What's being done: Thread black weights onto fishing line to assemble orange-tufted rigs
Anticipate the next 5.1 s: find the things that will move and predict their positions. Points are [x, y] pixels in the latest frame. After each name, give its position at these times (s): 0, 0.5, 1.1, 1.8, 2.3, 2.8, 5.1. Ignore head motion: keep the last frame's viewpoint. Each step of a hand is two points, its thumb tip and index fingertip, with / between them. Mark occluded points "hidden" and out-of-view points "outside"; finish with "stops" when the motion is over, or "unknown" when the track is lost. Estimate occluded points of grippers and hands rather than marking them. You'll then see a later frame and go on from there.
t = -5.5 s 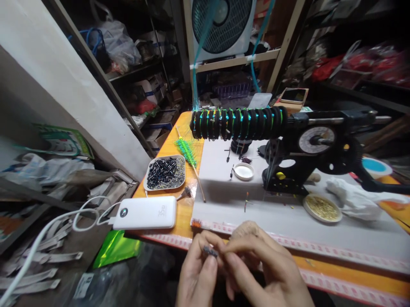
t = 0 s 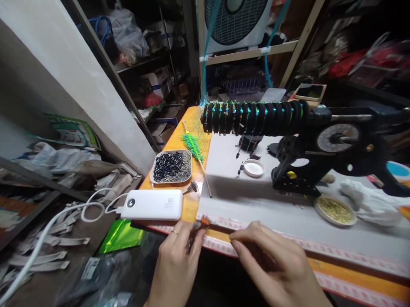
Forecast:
orange-tufted bundle with dark stem: [204, 222] [220, 243] [203, 243] [212, 252] [209, 209] [212, 201] [212, 201]
gray bead bundle on thin wires: [196, 226] [202, 239] [195, 239] [203, 244] [201, 208] hidden hidden
left hand: [202, 232]/[203, 234] [223, 243]/[212, 249] [218, 243]/[213, 257] [226, 250]/[220, 260] [203, 212]/[208, 213] unknown
right hand: [240, 244]/[234, 250] [232, 247]/[224, 244] [248, 252]/[242, 251] [237, 265]/[229, 258] [262, 246]/[262, 254] [245, 240]/[239, 240] unknown

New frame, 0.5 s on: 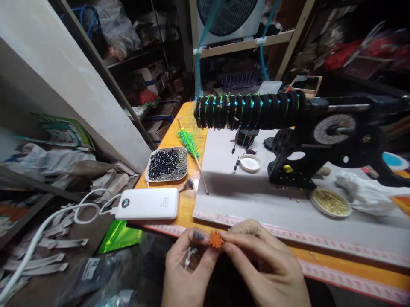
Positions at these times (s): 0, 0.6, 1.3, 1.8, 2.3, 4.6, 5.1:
orange-tufted bundle with dark stem: [216, 241] [199, 241] [208, 250] [205, 207] [209, 198] stops
gray bead bundle on thin wires: [198, 237] [191, 238] [198, 243] [196, 206] hidden hidden hidden
left hand: [219, 240]/[209, 246] [214, 241]/[210, 255] [222, 248]/[217, 258] [199, 210]/[204, 210] unknown
right hand: [228, 244]/[220, 241] [245, 248]/[238, 248] [234, 262]/[225, 257] [258, 242]/[259, 251] [241, 236]/[235, 237] unknown

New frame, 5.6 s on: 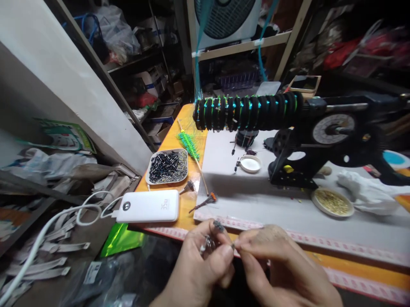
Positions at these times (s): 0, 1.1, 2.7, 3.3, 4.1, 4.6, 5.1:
gray bead bundle on thin wires: [218, 228] [213, 239] [197, 241] [223, 241] [217, 248] [221, 250] [159, 261]
left hand: [232, 241]/[219, 248] [237, 253]/[224, 261] [196, 248]/[210, 256] [227, 246]/[230, 260] [218, 254]/[215, 272] [222, 257]/[225, 273] [173, 255]/[185, 270]
right hand: [244, 253]/[243, 258] [240, 261]/[234, 260] [244, 269]/[233, 274] [236, 251]/[232, 253] [250, 261]/[234, 256] [249, 263]/[233, 256] unknown

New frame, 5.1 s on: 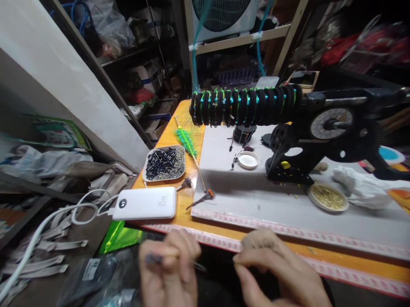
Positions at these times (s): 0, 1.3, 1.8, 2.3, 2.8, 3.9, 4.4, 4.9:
orange-tufted bundle with dark stem: [208, 196] [230, 244] [229, 246] [229, 247] [210, 236] [219, 251] [185, 212] [208, 195]
gray bead bundle on thin wires: [154, 259] [215, 247] [213, 244] [217, 248] [201, 233] [206, 245] [174, 215] [207, 219]
left hand: [168, 252]/[180, 267] [227, 243]/[232, 258] [229, 245]/[228, 261] [226, 245]/[233, 258] [218, 237]/[218, 253] [226, 248]/[222, 264] [184, 212]/[187, 214] [204, 220]/[213, 230]

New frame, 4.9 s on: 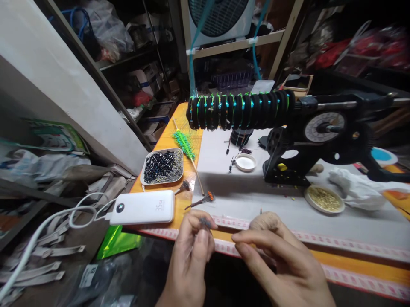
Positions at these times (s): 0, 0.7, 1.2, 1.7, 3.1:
gray bead bundle on thin wires: [204, 223] [212, 239] [209, 248] [201, 254] hidden
left hand: [202, 225]/[211, 235] [212, 245]/[218, 258] [207, 252]/[211, 267] [204, 256]/[211, 267] unknown
right hand: [240, 243]/[235, 244] [237, 253]/[229, 253] [245, 262]/[240, 263] [234, 266]/[234, 275] unknown

